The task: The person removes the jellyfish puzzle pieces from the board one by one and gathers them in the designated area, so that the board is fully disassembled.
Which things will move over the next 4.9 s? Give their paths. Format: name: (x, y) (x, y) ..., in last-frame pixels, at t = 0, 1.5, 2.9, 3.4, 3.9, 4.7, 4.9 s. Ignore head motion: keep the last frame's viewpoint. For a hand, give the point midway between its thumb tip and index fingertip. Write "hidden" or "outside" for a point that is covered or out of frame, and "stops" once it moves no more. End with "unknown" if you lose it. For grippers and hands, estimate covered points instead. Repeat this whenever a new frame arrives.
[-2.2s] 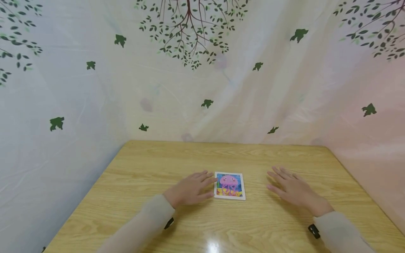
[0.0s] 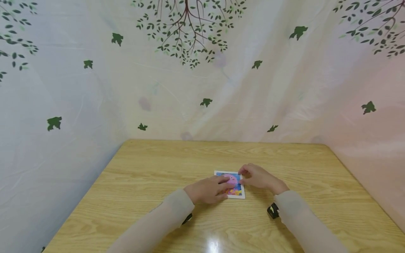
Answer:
blue and pink corner puzzle piece: (237, 178) (236, 175) (273, 177) (283, 178) stops
right hand: (239, 178) (238, 176) (273, 174) (284, 177) (283, 178) (276, 172) (270, 172)

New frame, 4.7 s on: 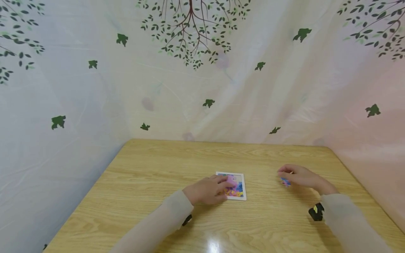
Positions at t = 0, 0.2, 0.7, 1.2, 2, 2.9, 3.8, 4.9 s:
pink jellyfish-face puzzle piece: (230, 178) (230, 178) (230, 178) (230, 178) (230, 178) (230, 177) (247, 175) (273, 179)
right hand: (278, 174) (272, 174) (256, 174) (238, 176) (233, 178) (232, 175) (249, 173) (273, 178)

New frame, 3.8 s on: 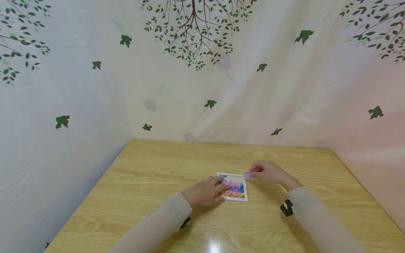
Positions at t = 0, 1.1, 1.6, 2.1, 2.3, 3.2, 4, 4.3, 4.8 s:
pink jellyfish-face puzzle piece: (249, 176) (274, 180) stops
right hand: (250, 174) (275, 179) (275, 179) (270, 176) (265, 176) (245, 177) (228, 178) stops

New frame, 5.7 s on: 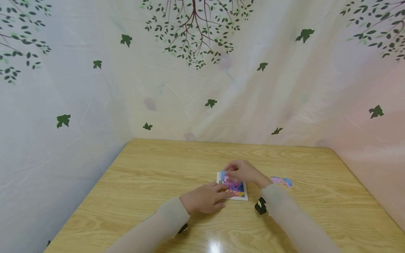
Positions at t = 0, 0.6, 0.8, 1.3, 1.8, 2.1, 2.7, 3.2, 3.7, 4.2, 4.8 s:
light blue and pink corner puzzle piece: (225, 176) (251, 175) (260, 176) (264, 178) stops
right hand: (226, 173) (250, 171) (259, 173) (263, 176) (263, 177) (263, 177) (254, 178) (242, 185) stops

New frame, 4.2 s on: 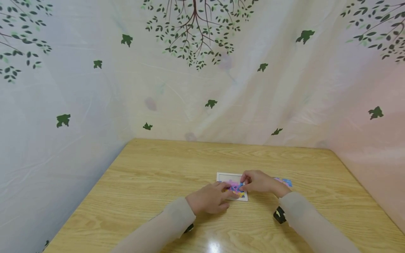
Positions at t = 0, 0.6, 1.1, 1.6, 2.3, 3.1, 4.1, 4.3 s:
dark blue and purple edge puzzle piece: (240, 186) (240, 185) (240, 183) (254, 182) (286, 188) (291, 193) stops
right hand: (241, 186) (242, 184) (241, 183) (255, 180) (286, 187) (292, 192) (280, 184) (274, 183)

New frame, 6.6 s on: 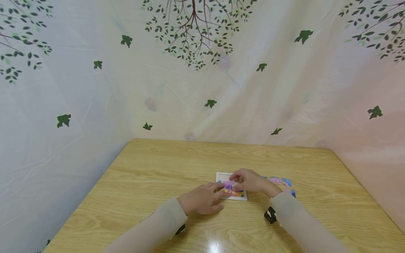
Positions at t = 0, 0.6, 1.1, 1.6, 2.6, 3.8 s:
pink and purple tentacle puzzle piece: (230, 186) (230, 184) (231, 183) (247, 182) (277, 187) (278, 190)
right hand: (232, 184) (232, 183) (232, 179) (247, 178) (277, 186) (275, 186)

